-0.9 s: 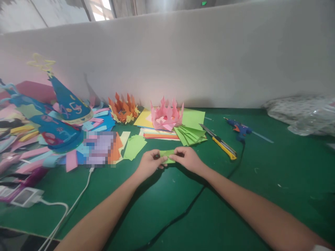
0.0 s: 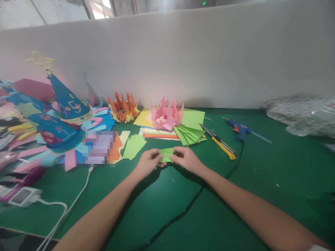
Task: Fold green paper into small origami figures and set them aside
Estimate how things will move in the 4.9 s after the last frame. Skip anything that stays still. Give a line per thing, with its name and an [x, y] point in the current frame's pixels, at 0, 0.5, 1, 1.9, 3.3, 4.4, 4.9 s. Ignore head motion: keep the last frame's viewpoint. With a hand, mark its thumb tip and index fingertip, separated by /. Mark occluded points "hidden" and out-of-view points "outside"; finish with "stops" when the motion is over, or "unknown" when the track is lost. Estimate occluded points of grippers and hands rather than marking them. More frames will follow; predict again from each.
small folded green paper: [166, 155] [166, 157] [168, 157] [169, 162] [171, 158] [170, 161] [169, 166]
left hand: [169, 155]/[165, 157] [167, 158]/[167, 159] [162, 158]/[162, 157] [167, 164]/[167, 166] [168, 159]/[168, 159] [166, 161]/[169, 160] [167, 171]/[167, 169]
right hand: [169, 157]/[173, 159] [169, 160]/[173, 160] [173, 156]/[170, 154] [172, 165]/[169, 164] [173, 153]/[172, 155] [172, 156]/[169, 160] [172, 162]/[168, 163]

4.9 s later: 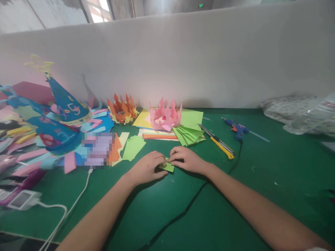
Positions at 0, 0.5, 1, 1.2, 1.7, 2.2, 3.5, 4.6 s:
left hand: [167, 171]/[166, 169] [167, 168]/[165, 167] [166, 168]/[164, 161] [166, 169]/[164, 162] [167, 168]/[164, 165] [167, 169]/[165, 166] [167, 168]/[165, 168] [167, 168]/[164, 169]

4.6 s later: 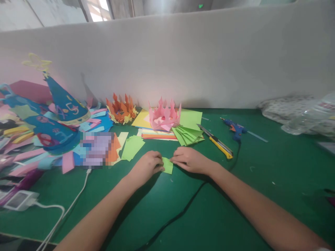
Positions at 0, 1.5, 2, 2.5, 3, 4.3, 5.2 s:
small folded green paper: [167, 166] [166, 166] [170, 154] [169, 151] [163, 155] [164, 158] [164, 159]
left hand: [166, 168]/[163, 169] [168, 174]/[161, 165] [162, 163]/[164, 166] [166, 160]/[166, 163] [161, 154]/[160, 150] [160, 154]/[158, 146] [162, 157]/[161, 151]
right hand: [174, 161]/[171, 164] [173, 164]/[164, 160] [175, 147]/[175, 147] [174, 147]/[177, 138] [172, 159]/[168, 143] [169, 156]/[165, 157] [167, 154]/[168, 154]

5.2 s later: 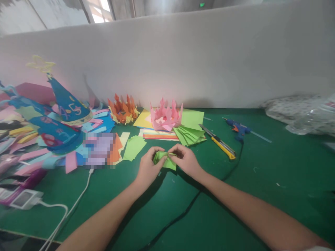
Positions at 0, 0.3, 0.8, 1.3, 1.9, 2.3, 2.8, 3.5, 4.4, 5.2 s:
small folded green paper: [166, 160] [166, 160] [166, 161] [166, 158] [169, 159] [169, 158] [162, 156] [166, 158] [159, 152] [160, 152]
left hand: [164, 157]/[163, 152] [164, 157]/[162, 153] [163, 158]/[162, 154] [162, 156]/[161, 155] [163, 160]/[169, 160] [168, 163]/[173, 164] [158, 153]/[158, 151] [163, 157]/[162, 153] [160, 151]/[154, 146] [162, 149]/[154, 147]
right hand: [169, 154]/[170, 154] [169, 156]/[170, 155] [168, 156]/[169, 152] [168, 154]/[171, 148] [172, 155]/[171, 152] [171, 158]/[172, 156] [171, 159]/[168, 148] [169, 153]/[169, 154] [168, 156]/[165, 149] [168, 158]/[166, 159]

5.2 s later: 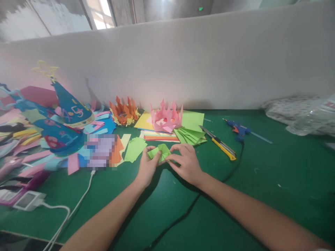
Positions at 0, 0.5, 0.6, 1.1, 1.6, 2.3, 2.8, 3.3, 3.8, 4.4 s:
left hand: [163, 150]/[155, 148] [163, 150]/[155, 149] [163, 150]/[155, 149] [166, 155]/[156, 149] [165, 155]/[155, 149] [164, 155]/[154, 148] [165, 155]/[155, 148] [168, 157]/[160, 150] [165, 152]/[162, 153] [164, 151]/[161, 151]

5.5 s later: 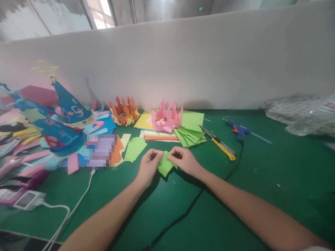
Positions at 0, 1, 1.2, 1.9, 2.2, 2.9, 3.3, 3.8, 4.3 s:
small folded green paper: [166, 164] [167, 164] [167, 165] [168, 162] [167, 164] [168, 164] [170, 167] [173, 167] [175, 164]
left hand: [164, 152]/[162, 155] [165, 152]/[162, 154] [167, 154]/[165, 155] [166, 153]/[163, 156] [168, 156]/[166, 158] [167, 155]/[166, 155] [168, 157]/[169, 159] [170, 158]/[172, 159] [173, 165]/[175, 157]

